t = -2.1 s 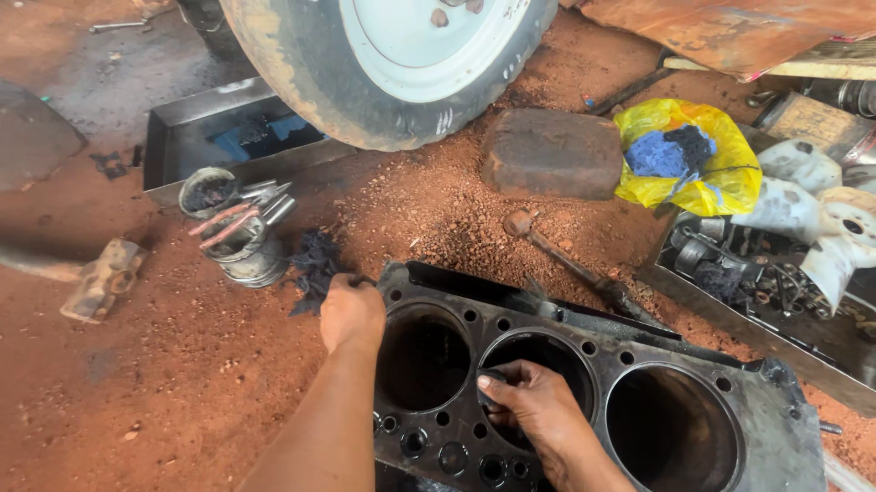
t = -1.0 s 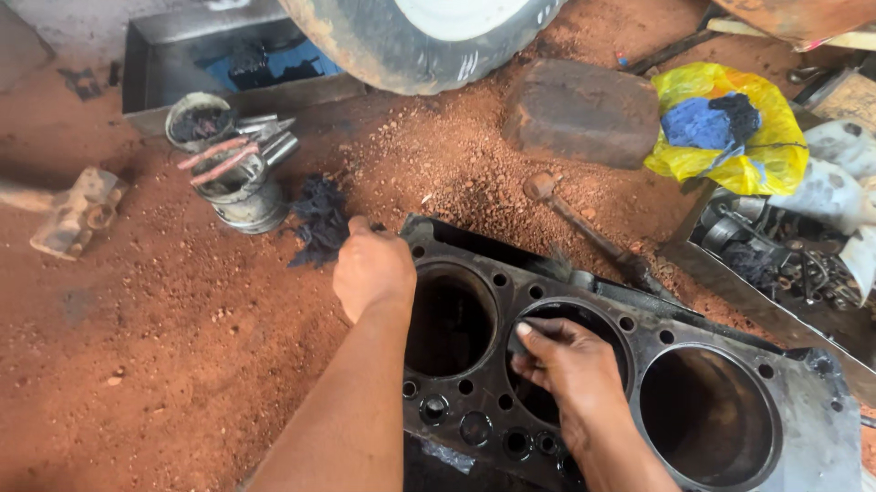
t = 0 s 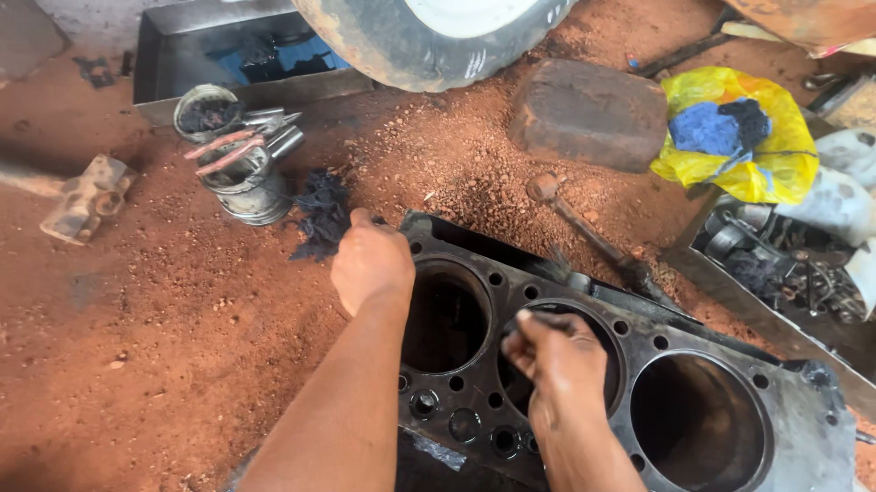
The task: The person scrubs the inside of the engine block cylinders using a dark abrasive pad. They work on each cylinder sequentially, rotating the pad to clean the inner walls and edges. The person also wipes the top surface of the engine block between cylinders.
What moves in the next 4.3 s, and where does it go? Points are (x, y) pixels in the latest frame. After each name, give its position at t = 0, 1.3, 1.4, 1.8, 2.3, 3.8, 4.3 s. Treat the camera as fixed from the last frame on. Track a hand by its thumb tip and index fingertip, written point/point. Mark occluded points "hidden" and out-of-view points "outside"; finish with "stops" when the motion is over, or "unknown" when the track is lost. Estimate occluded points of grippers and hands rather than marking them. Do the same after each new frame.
dark abrasive pad: (515, 325) (519, 325) (523, 328) (525, 328) (510, 345) (509, 371) (505, 374)
left hand: (380, 228)/(369, 222) (374, 230)/(366, 227) (378, 230)/(368, 227) (378, 231)/(368, 229) (374, 233)/(365, 233) (378, 231)/(367, 225) (393, 241)/(387, 236)
right hand: (525, 316)/(534, 319) (528, 337)/(522, 320) (532, 341)/(526, 324) (540, 337)/(533, 328) (533, 363)/(514, 340) (503, 355)/(511, 362) (500, 383)/(508, 386)

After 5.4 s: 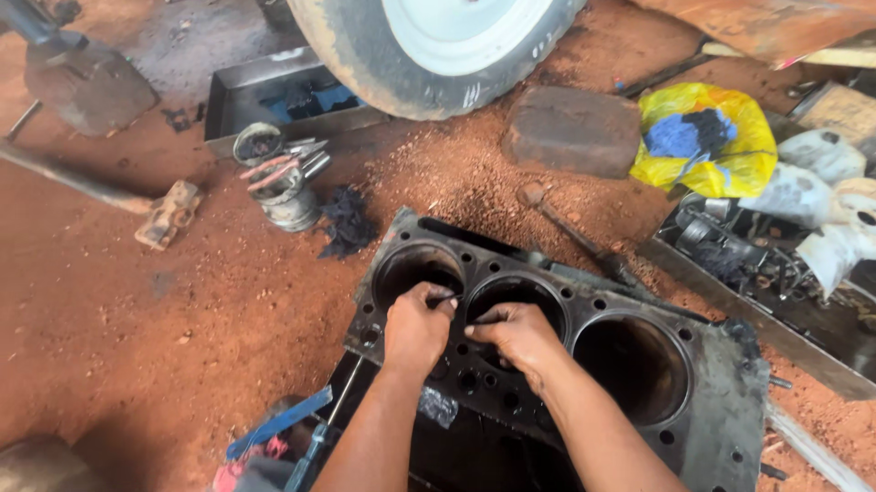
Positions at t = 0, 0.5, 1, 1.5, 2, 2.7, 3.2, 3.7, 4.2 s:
dark abrasive pad: (475, 328) (474, 325) (491, 348) (518, 327) (513, 346) (750, 368) (745, 375) (739, 369) (743, 360)
dark abrasive pad: (441, 299) (442, 303) (448, 298) (445, 313) (450, 313) (358, 284) (346, 287) (343, 302) (331, 306)
black metal tray: (472, 440) (472, 440) (472, 440) (472, 440) (472, 440) (496, 444) (495, 451) (494, 455) (489, 445)
left hand: (452, 301)/(446, 295) (449, 305)/(444, 294) (444, 299)/(441, 292) (447, 310)/(444, 301) (450, 314)/(448, 300) (367, 287)/(361, 281) (358, 287)/(351, 283) (354, 305)/(347, 304) (338, 307)/(335, 302)
right hand: (468, 332)/(473, 331) (467, 327)/(474, 327) (487, 373)/(494, 363) (506, 336)/(515, 325) (505, 347)/(516, 341) (732, 357)/(756, 374) (725, 367)/(757, 383) (721, 363)/(749, 381) (722, 357)/(752, 369)

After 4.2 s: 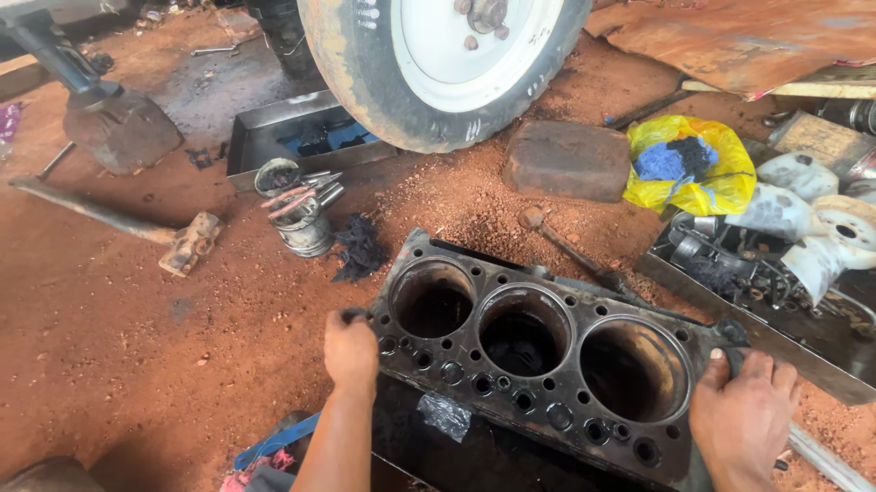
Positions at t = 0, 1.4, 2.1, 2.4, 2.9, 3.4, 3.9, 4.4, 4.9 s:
dark abrasive pad: (734, 361) (690, 310) (437, 381) (429, 417) (450, 336) (425, 319) (400, 307) (382, 316) (412, 318)
dark abrasive pad: (352, 316) (365, 386) (353, 389) hidden hidden hidden hidden hidden hidden
three-cylinder engine block: (547, 353) (543, 373) (547, 352) stops
black metal tray: (500, 451) (544, 482) outside stops
left hand: (359, 317)/(356, 313) (388, 381)/(353, 389) (360, 382)/(351, 390) (337, 387)/(343, 393) (336, 381)/(342, 397) (332, 380)/(340, 398) (328, 376)/(336, 395) stops
right hand: (714, 357)/(743, 369) (682, 309)/(697, 297) (434, 382)/(437, 374) (425, 417)/(428, 407) (444, 342)/(459, 333) (419, 321)/(431, 311) (405, 315)/(408, 304) (392, 316)/(389, 309) (410, 316)/(406, 305)

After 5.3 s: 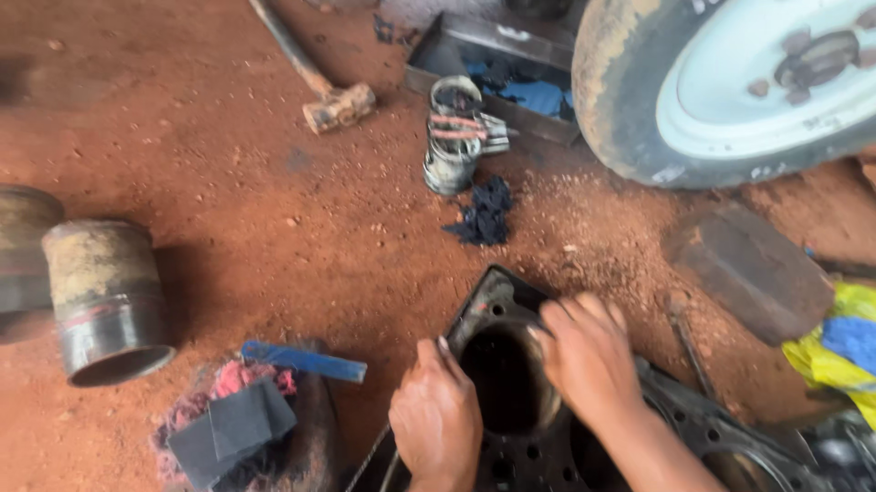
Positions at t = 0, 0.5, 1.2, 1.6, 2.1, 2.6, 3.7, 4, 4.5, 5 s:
dark abrasive pad: (539, 328) (561, 362) (559, 365) (556, 366) (550, 350) (609, 370) outside (702, 486) (677, 456) (653, 435)
left hand: (443, 349)/(439, 370) (442, 354)/(438, 376) (438, 354)/(433, 375) (436, 355)/(431, 375) (440, 363)/(436, 384) (446, 363)/(442, 377) (679, 479)/(672, 454) (690, 490)/(679, 476) outside/(670, 437) (643, 447)/(633, 432)
right hand: (544, 343)/(552, 332) (560, 368)/(571, 357) (554, 362)/(564, 351) (549, 364)/(559, 356) (555, 365)/(563, 351) (586, 373)/(615, 383) outside (708, 484)/(704, 478) (688, 453)/(690, 444) (664, 454)/(659, 449)

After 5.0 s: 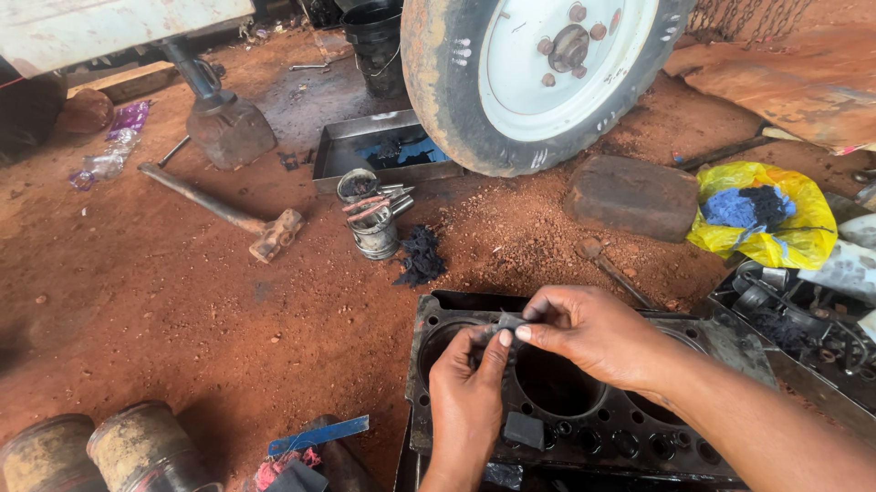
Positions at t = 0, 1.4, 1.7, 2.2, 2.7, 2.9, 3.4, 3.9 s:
dark abrasive pad: (509, 325) (545, 336) (544, 325) (554, 326) (552, 313) (554, 314) (560, 330) (550, 322)
left hand: (503, 335)/(502, 331) (528, 328)/(531, 314) (550, 341)/(522, 300) (554, 340)/(537, 299) (549, 334)/(547, 318) (553, 333)/(552, 326) (549, 329)/(552, 324) (537, 319)/(546, 310)
right hand: (516, 333)/(519, 333) (559, 341)/(562, 318) (562, 337)/(571, 315) (562, 344)/(570, 325) (567, 316)/(569, 314) (565, 329)/(560, 329) (556, 318)/(555, 327) (564, 334)/(556, 304)

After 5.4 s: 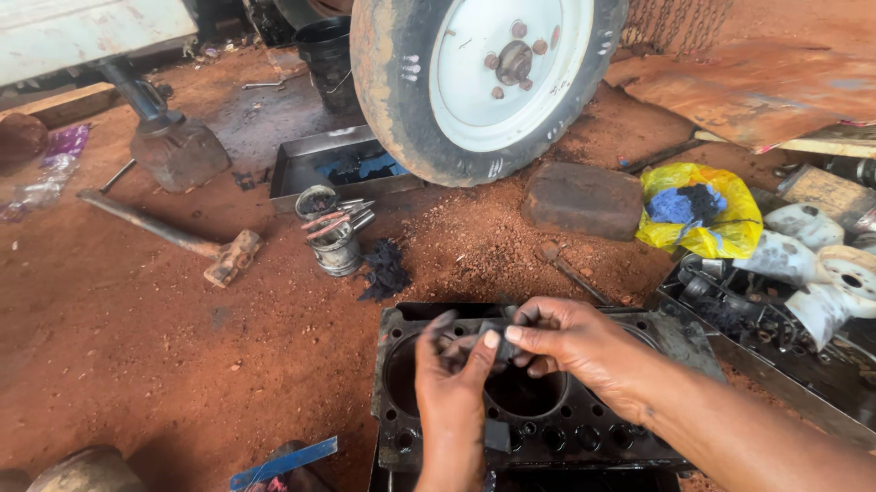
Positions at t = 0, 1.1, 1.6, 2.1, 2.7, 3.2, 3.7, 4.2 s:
dark abrasive pad: (495, 342) (399, 311) (403, 305) (404, 303) (393, 312) (391, 309) (394, 308) hidden
left hand: (493, 335)/(473, 319) (392, 345)/(396, 321) (410, 333)/(412, 325) (399, 343)/(405, 327) (406, 337)/(410, 329) (400, 333)/(405, 327) (416, 337)/(416, 330) (414, 335)/(416, 330)
right hand: (512, 333)/(513, 339) (664, 352)/(705, 339) (655, 356)/(697, 342) (652, 352)/(689, 334) (521, 382)/(536, 375) (521, 379)/(534, 377) (515, 384)/(530, 382) (517, 385)/(536, 390)

